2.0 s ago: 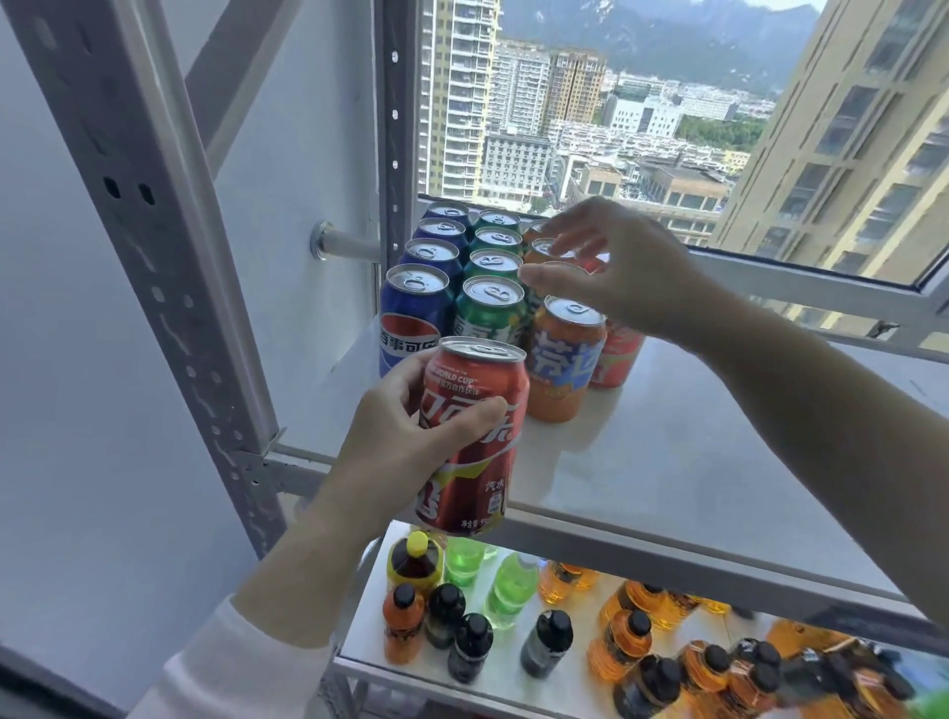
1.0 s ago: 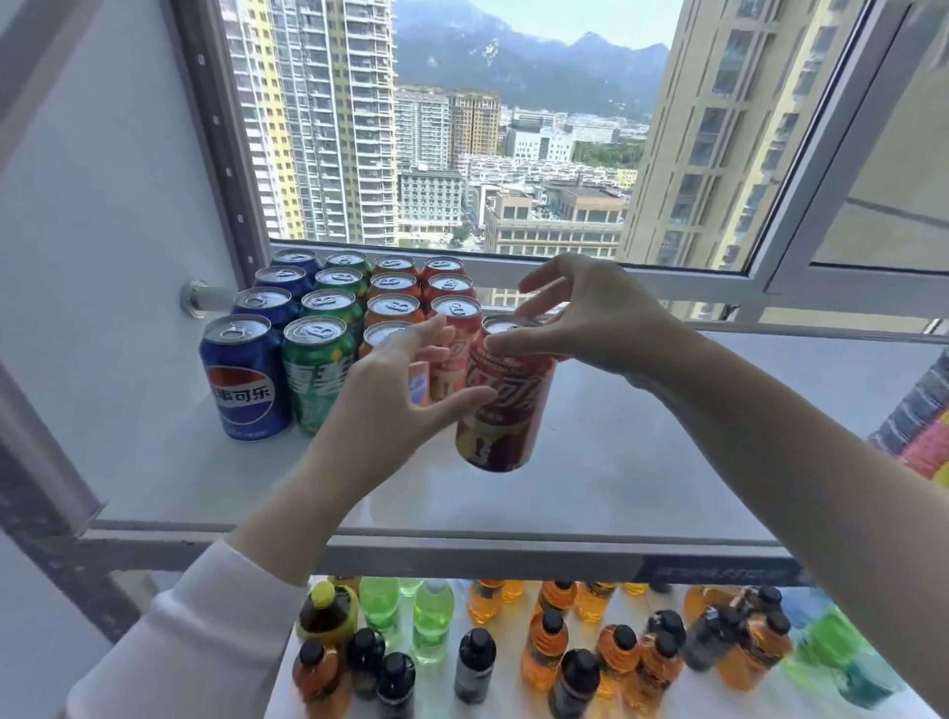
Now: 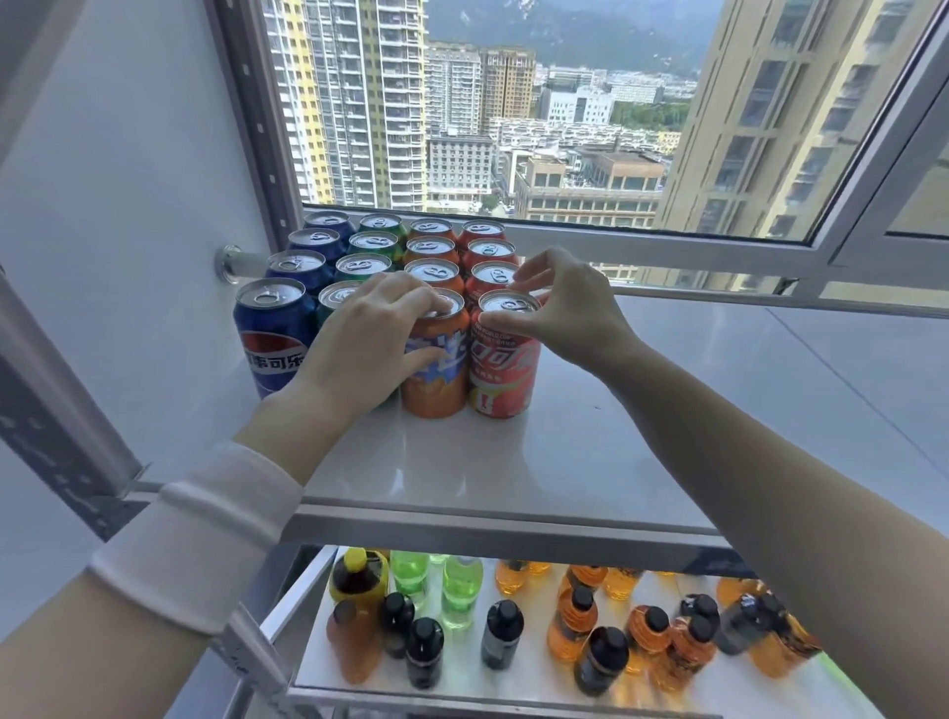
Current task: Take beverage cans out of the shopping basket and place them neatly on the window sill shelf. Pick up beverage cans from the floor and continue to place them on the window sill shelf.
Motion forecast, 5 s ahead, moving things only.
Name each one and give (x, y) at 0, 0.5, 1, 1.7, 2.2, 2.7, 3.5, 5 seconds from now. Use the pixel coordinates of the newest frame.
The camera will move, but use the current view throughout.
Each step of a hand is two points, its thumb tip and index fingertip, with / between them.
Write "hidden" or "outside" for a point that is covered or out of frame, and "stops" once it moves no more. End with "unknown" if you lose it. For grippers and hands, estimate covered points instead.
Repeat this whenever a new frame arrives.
left hand: (435, 358)/(438, 309) (443, 369)/(441, 306) (438, 376)/(440, 308) (414, 434)/(406, 374) outside outside outside outside
right hand: (476, 316)/(514, 278) (487, 374)/(523, 312) (480, 373)/(524, 314) (498, 447)/(566, 377) outside outside outside outside

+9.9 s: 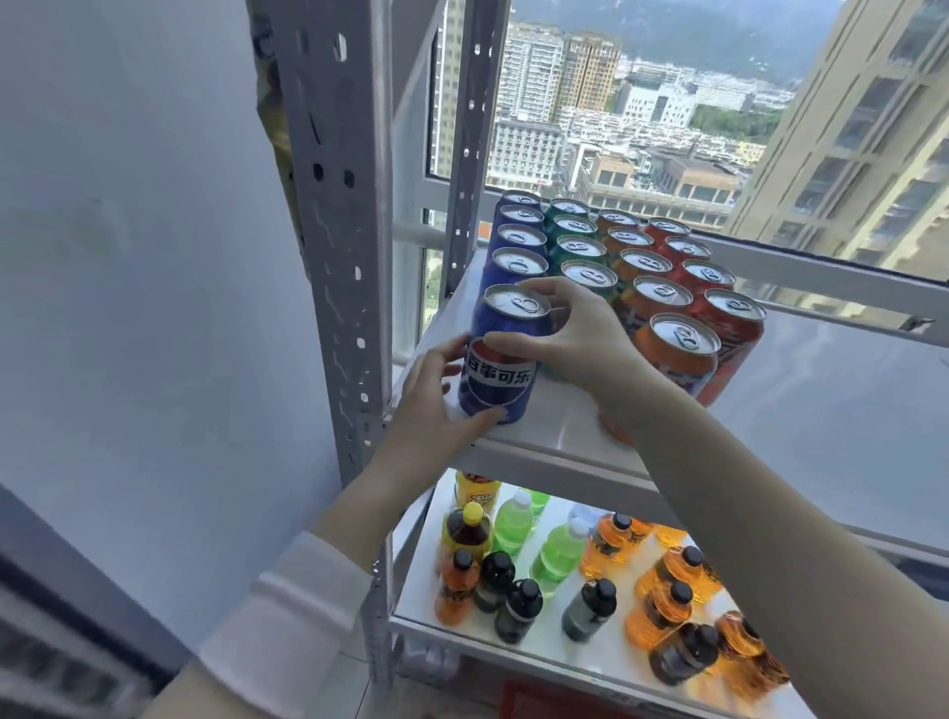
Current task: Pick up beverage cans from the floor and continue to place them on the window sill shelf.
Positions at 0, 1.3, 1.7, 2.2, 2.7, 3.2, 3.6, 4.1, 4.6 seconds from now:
left hand: (502, 406)/(474, 333) (502, 391)/(461, 329) (457, 533)/(435, 463) outside outside outside outside outside outside
right hand: (485, 333)/(515, 283) (533, 372)/(591, 302) (511, 551)/(558, 471) outside outside outside outside/(410, 714) outside outside

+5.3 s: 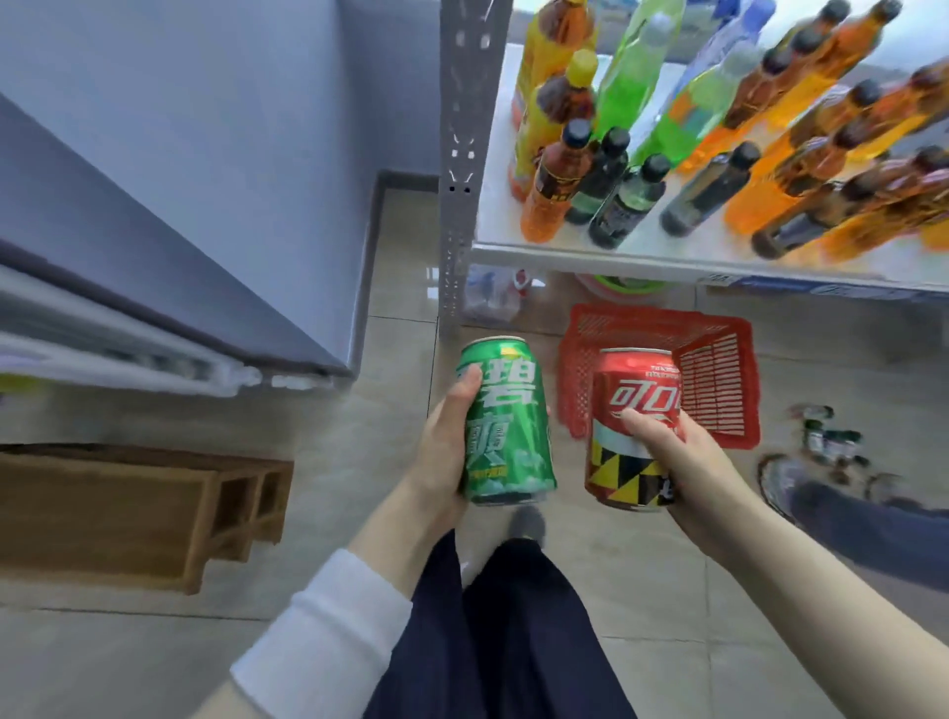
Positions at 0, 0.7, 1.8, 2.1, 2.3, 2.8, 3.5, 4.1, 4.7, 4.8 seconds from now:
green Sprite can: (504, 421) (774, 651) outside hidden hidden hidden hidden hidden hidden hidden
red Coca-Cola can with yellow-black pattern: (633, 428) (906, 657) outside outside hidden hidden hidden outside outside outside
left hand: (489, 375)/(526, 390) (805, 622)/(718, 558) outside unknown
right hand: (618, 421)/(606, 395) (934, 662)/(846, 579) outside unknown

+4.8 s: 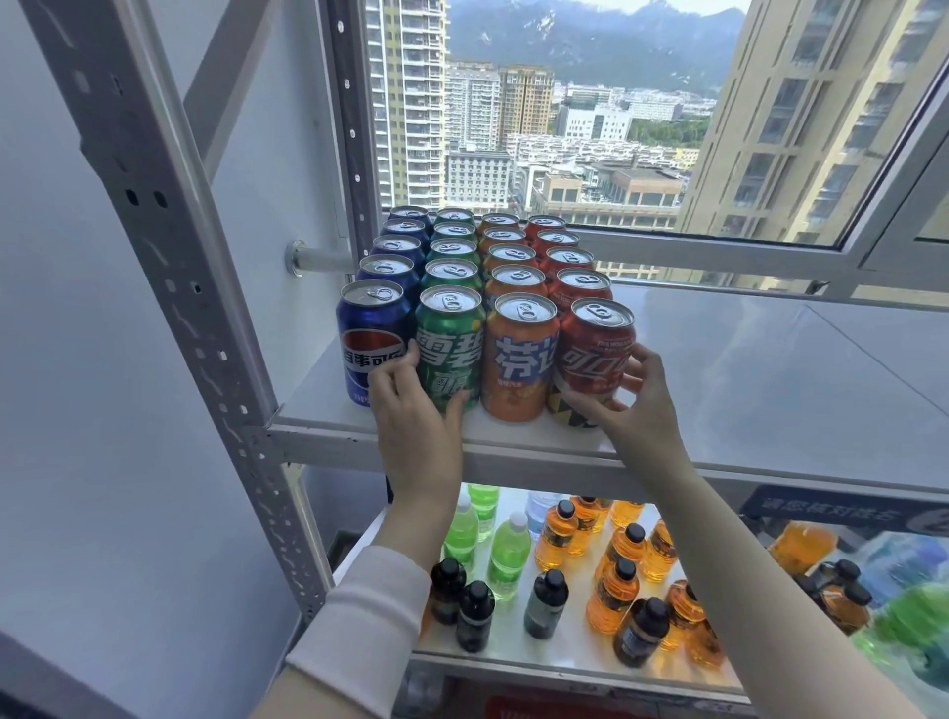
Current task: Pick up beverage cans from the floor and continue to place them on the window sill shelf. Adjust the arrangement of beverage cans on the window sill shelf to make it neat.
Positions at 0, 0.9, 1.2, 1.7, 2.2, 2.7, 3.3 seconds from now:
blue Pepsi can: (374, 342) (374, 342) (374, 342) (374, 342) (377, 345) (384, 370) (384, 370)
green Sprite can: (449, 350) (435, 299) (435, 299) (435, 299) (435, 299) (451, 348) (449, 347)
left hand: (461, 388)/(411, 347) (538, 350)/(491, 288) (545, 354)/(537, 288) (524, 339)/(511, 268) (384, 331)/(389, 292) (467, 348)/(470, 292) (465, 335)/(473, 291)
right hand: (562, 392)/(615, 340) (571, 394)/(610, 335) (574, 389)/(616, 335) (575, 392)/(624, 328) (590, 356)/(600, 302) (517, 368)/(529, 291) (518, 369)/(530, 306)

